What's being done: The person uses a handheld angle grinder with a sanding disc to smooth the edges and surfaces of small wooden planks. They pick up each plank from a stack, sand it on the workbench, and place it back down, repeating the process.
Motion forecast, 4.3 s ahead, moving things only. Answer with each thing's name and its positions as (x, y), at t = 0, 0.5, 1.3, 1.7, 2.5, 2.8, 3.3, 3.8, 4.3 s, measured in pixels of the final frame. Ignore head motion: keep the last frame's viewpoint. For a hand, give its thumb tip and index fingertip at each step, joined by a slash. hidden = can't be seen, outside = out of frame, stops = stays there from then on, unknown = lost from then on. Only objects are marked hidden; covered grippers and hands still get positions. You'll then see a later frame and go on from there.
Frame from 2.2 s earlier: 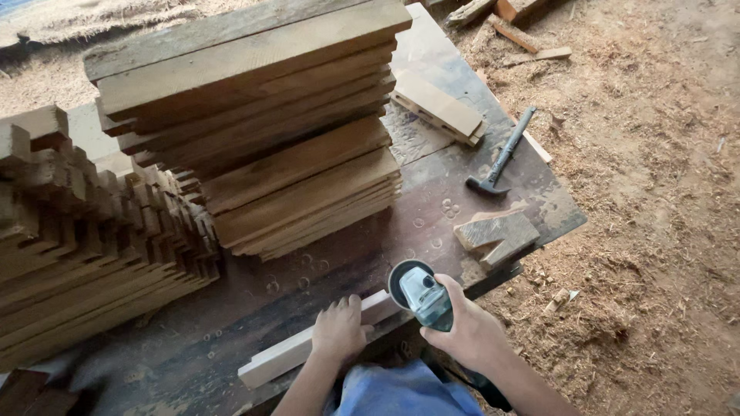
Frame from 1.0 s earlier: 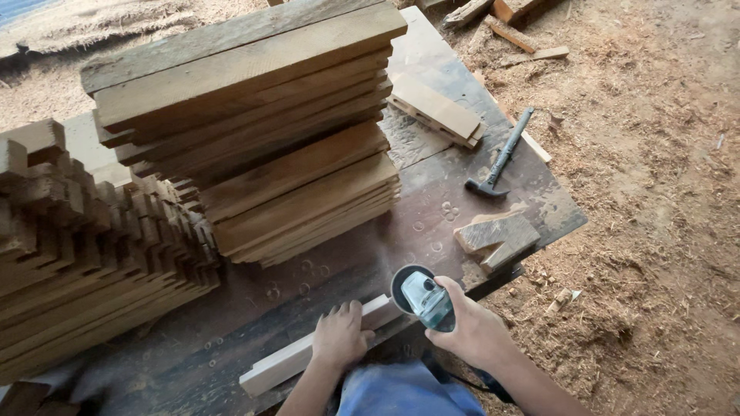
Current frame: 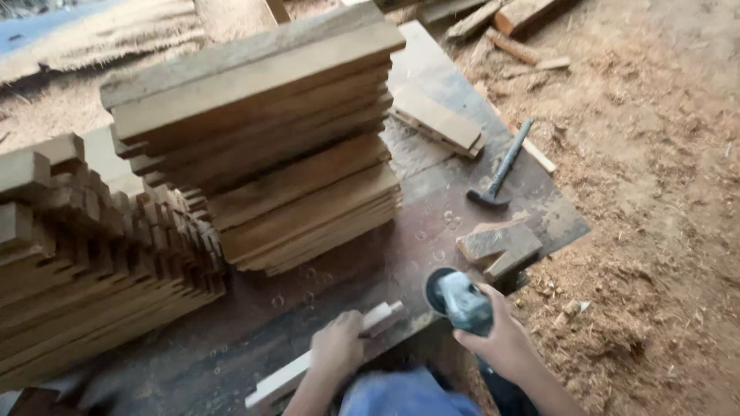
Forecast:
teal and silver angle grinder: (467, 307) (479, 308) (433, 300) (416, 305) (410, 305) (410, 306) (410, 304) (419, 301) (417, 302)
small wooden plank with notched ends: (325, 355) (304, 342) (316, 340) (314, 345) stops
left hand: (368, 336)/(360, 324) (313, 347)/(320, 350) (354, 335)/(345, 311) (359, 340)/(344, 317) (357, 340)/(343, 318) stops
right hand: (454, 331)/(481, 279) (467, 333)/(495, 291) (429, 335)/(447, 280) (412, 337)/(427, 275) (407, 336)/(418, 274) (408, 338)/(419, 275) (409, 335)/(420, 276) (413, 333)/(430, 279) (413, 332)/(428, 277)

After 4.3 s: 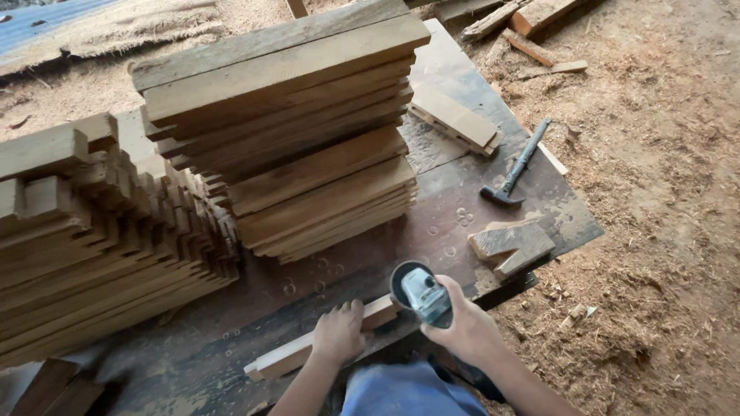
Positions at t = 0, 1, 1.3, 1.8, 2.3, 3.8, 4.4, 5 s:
teal and silver angle grinder: (429, 299) (424, 308) (424, 309) (429, 306) (436, 305) (513, 319) (465, 301) (383, 300)
small wooden plank with notched ends: (324, 339) (327, 346) (327, 345) (328, 345) (330, 344) (343, 221) (372, 311) (382, 292)
left hand: (362, 334)/(355, 314) (367, 337)/(364, 307) (367, 336)/(364, 307) (364, 338)/(364, 306) (368, 336)/(370, 308) (287, 256)/(297, 255) (314, 335)/(320, 334) (277, 311)/(320, 304)
right hand: (424, 329)/(441, 275) (424, 340)/(432, 278) (425, 340)/(432, 279) (430, 338)/(438, 282) (435, 336)/(447, 278) (499, 339)/(529, 300) (455, 329)/(479, 278) (380, 328)/(394, 274)

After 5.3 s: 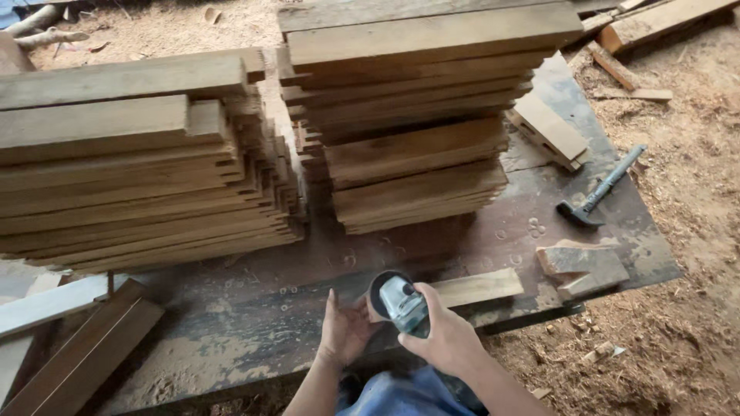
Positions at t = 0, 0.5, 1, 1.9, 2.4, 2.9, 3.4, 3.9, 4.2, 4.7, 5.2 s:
teal and silver angle grinder: (406, 307) (415, 314) (427, 316) (431, 303) (439, 308) (514, 300) (518, 312) (514, 303) (509, 304) (418, 315) (524, 306)
small wooden plank with notched ends: (445, 295) (445, 298) (444, 295) (446, 293) (437, 297) (421, 304) (425, 302) (418, 300) (421, 297) (438, 295) (424, 300)
left hand: (331, 290)/(380, 290) (332, 293)/(380, 291) (336, 291)/(377, 293) (339, 287)/(382, 289) (333, 290)/(374, 291) (365, 315)/(365, 300) (363, 309)/(363, 301) (359, 307)/(358, 298) (360, 300)/(361, 300) (344, 295)/(373, 293) (369, 309)/(366, 305)
right hand: (402, 340)/(419, 281) (407, 343)/(427, 287) (423, 346)/(442, 291) (422, 331)/(446, 283) (433, 336)/(456, 286) (497, 324)/(532, 286) (497, 334)/(534, 295) (502, 330)/(535, 296) (494, 327)/(531, 290) (414, 348)/(433, 296) (514, 332)/(542, 292)

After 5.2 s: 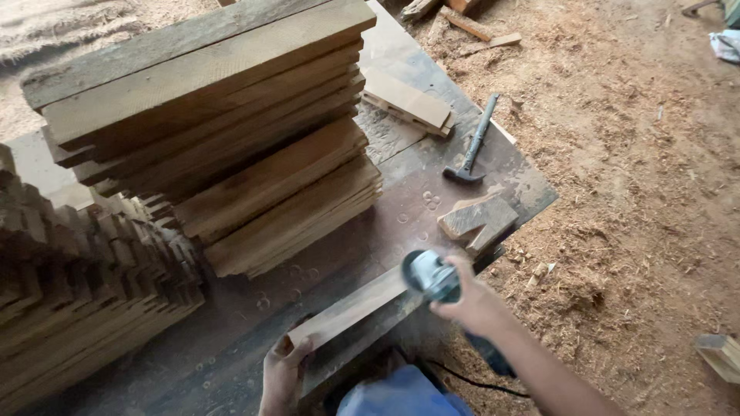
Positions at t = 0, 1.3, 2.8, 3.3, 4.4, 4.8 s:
teal and silver angle grinder: (438, 280) (482, 291) (539, 301) (551, 307) (538, 301) (534, 298)
small wooden plank with notched ends: (358, 305) (367, 305) (417, 325) (433, 314) stops
left hand: (305, 336)/(304, 332) (296, 350)/(285, 340) (430, 373)/(420, 355) (431, 352)/(427, 336) (435, 364)/(383, 305) (435, 359)/(381, 300)
right hand: (435, 308)/(451, 260) (466, 314)/(498, 266) (520, 319)/(565, 284) (530, 323)/(575, 286) (516, 316)/(562, 278) (516, 317)/(558, 276)

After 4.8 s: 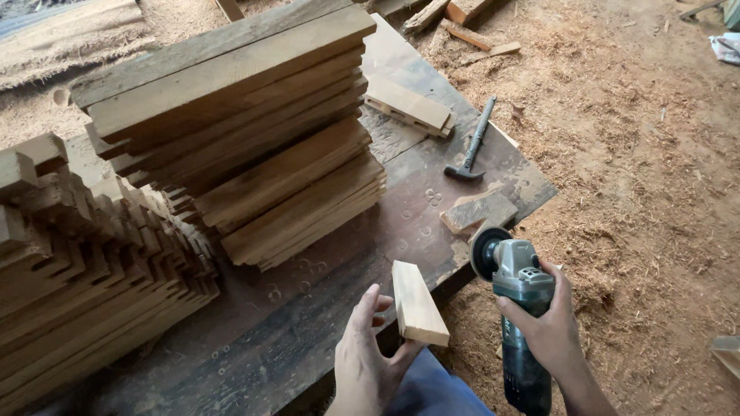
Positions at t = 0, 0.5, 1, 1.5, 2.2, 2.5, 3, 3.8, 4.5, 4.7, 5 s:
teal and silver angle grinder: (523, 284) (499, 297) (411, 289) (379, 304) (348, 322) (377, 305) (434, 271) (420, 273) (350, 320) (377, 302) (424, 272)
small wooden plank with notched ends: (417, 303) (339, 326) (367, 297) (373, 295) (374, 289) (372, 293) (372, 306) (375, 299) (376, 288) (374, 291) (371, 297)
left hand: (424, 341)/(370, 285) (290, 385)/(287, 363) (312, 348)/(312, 330) (317, 345)/(313, 327) (316, 342)/(312, 322) (317, 343)/(311, 324) (316, 353)/(313, 332) (321, 348)/(317, 326) stops
right hand: (504, 302)/(545, 263) (482, 323)/(517, 276) (408, 320)/(422, 266) (377, 333)/(387, 275) (352, 357)/(355, 294) (380, 336)/(386, 275) (427, 298)/(447, 251) (413, 299)/(433, 249) (353, 351)/(356, 290) (377, 333)/(385, 274) (418, 300)/(437, 253)

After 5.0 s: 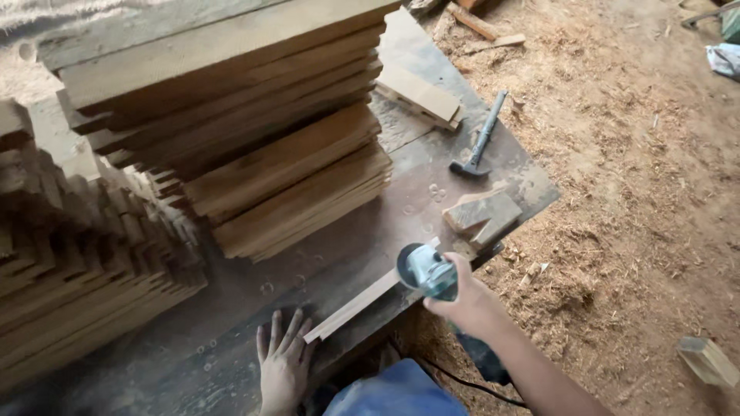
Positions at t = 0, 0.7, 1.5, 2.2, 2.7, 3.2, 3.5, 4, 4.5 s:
teal and silver angle grinder: (435, 274) (424, 287) (372, 317) (493, 233) (394, 312) (339, 337) (346, 335) (509, 235) (502, 272)
small wooden plank with notched ends: (372, 292) (371, 294) (365, 282) (365, 286) (381, 285) (382, 288) (378, 289) (377, 293) (329, 317)
left hand: (312, 340)/(308, 318) (312, 339)/(306, 319) (316, 329)/(316, 319) (310, 330)/(307, 321) (311, 340)/(310, 323) (308, 342)/(306, 322) (301, 344)/(303, 324) (307, 345)/(308, 323) (357, 313)/(337, 279)
right hand: (427, 304)/(449, 254) (420, 316)/(435, 263) (381, 359)/(376, 281) (482, 258)/(501, 211) (406, 350)/(394, 279) (356, 375)/(343, 303) (364, 368)/(352, 297) (505, 261)/(519, 212) (492, 300)/(514, 257)

